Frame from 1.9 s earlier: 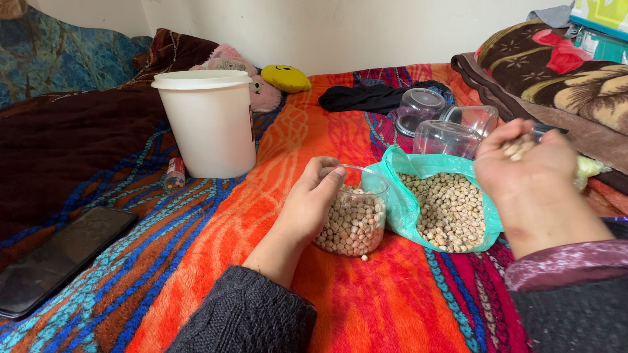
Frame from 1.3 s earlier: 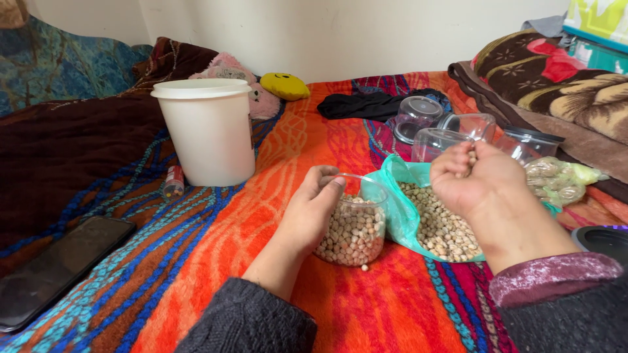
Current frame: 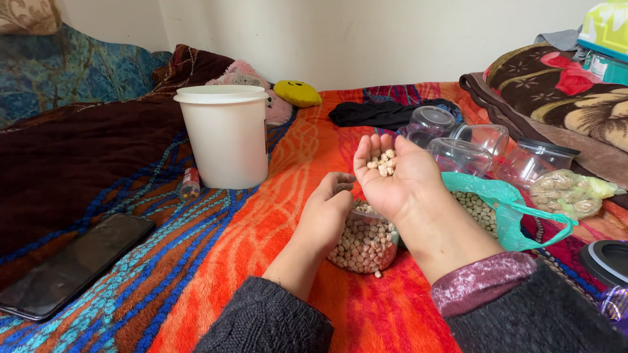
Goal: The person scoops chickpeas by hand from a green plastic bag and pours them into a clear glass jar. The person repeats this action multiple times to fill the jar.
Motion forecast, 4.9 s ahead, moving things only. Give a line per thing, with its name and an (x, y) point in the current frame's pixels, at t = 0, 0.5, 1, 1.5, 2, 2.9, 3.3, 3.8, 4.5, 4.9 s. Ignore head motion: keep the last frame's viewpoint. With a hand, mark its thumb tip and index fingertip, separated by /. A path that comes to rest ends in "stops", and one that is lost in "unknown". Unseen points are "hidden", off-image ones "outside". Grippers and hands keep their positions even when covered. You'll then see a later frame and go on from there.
handful of chickpeas: hidden hidden hidden hidden hidden hidden (427, 200) (460, 173) (394, 165) (377, 160)
right hand: (400, 138)/(387, 138) (404, 138)/(388, 145) (406, 136)/(388, 145) (405, 135)/(384, 145) (418, 115)/(381, 128) (433, 195)/(440, 199) (428, 184)/(422, 192) (476, 164)/(466, 156) (415, 141)/(393, 136) (397, 137)/(375, 133)

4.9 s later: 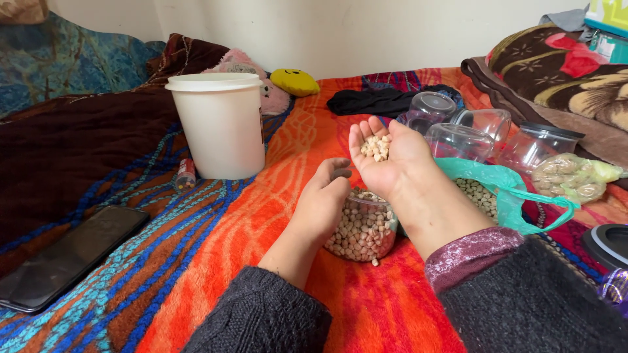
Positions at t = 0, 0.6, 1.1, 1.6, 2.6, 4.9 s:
handful of chickpeas: (377, 147) (378, 161) (381, 160) hidden hidden hidden
left hand: (346, 186)/(349, 161) (346, 188)/(350, 162) (348, 185)/(352, 162) (349, 184)/(353, 163) (331, 215)/(340, 197) unknown
right hand: (397, 123)/(374, 119) (400, 127)/(377, 130) (402, 120)/(375, 127) (383, 116)/(358, 134) (541, 177)/(536, 177) (580, 149)/(589, 142)

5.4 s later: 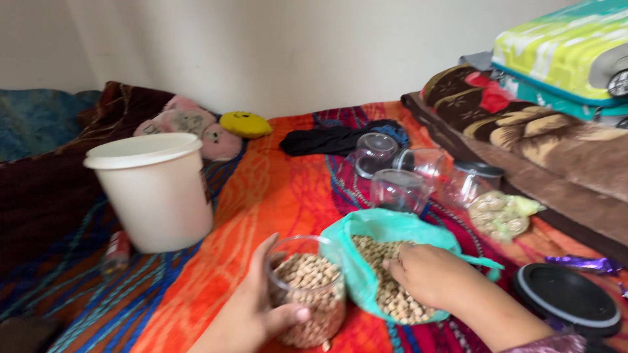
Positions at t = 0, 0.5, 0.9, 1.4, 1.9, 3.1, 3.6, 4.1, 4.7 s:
handful of chickpeas: hidden (377, 251) (394, 242) (365, 216) (351, 221) (340, 237) stops
left hand: (308, 313)/(277, 237) (315, 327)/(290, 245) (316, 331)/(290, 247) (312, 328)/(289, 246) (313, 330)/(287, 247) (317, 331)/(289, 247) stops
right hand: (386, 261)/(406, 265) (382, 237)/(372, 246) (403, 234)/(395, 219) (372, 207)/(368, 191) (361, 207)/(346, 190) (356, 212)/(337, 208) (355, 209)/(335, 207) stops

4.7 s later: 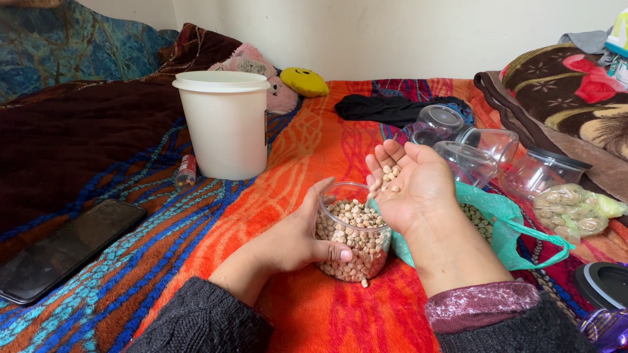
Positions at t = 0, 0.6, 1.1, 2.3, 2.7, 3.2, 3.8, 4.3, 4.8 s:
handful of chickpeas: hidden hidden hidden (420, 211) (448, 192) (453, 188) (449, 179) (403, 174) (387, 181)
right hand: (410, 145)/(390, 143) (408, 139)/(384, 138) (395, 126)/(374, 126) (417, 193)/(409, 203) (450, 172)/(441, 170) (457, 175)/(449, 166) (464, 169)/(449, 156) (432, 158)/(400, 148) (428, 146)/(382, 145)

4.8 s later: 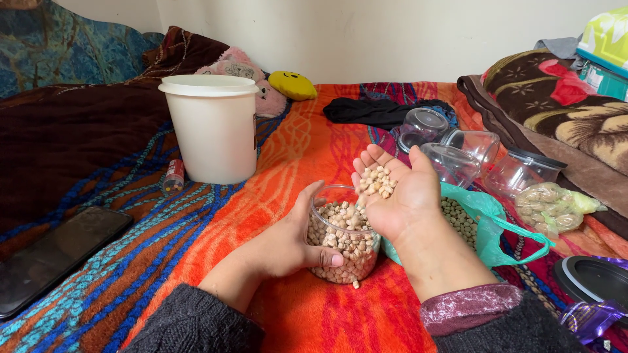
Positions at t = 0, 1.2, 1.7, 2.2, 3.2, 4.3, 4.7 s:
handful of chickpeas: hidden hidden hidden hidden (408, 214) (397, 155) (372, 169)
right hand: (415, 148)/(371, 148) (361, 220)/(348, 214) (340, 216)/(335, 212) (387, 185)/(370, 188) (410, 195)/(400, 207) (404, 140)/(400, 137) (383, 147)/(374, 146)

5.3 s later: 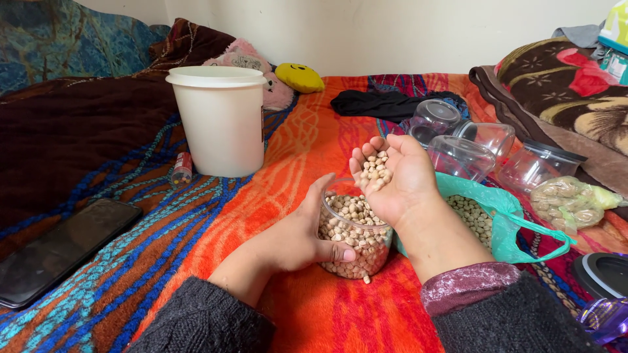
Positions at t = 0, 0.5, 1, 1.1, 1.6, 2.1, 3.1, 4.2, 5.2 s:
handful of chickpeas: hidden hidden hidden hidden hidden (434, 190) (406, 174) (390, 177) hidden
right hand: (390, 137)/(376, 142) (378, 130)/(358, 140) (434, 141)/(428, 164) (450, 174)/(452, 205) (416, 198)/(424, 206) (429, 177)/(419, 181) (423, 154)/(407, 149) (413, 142)/(388, 147) (357, 220)/(348, 208)

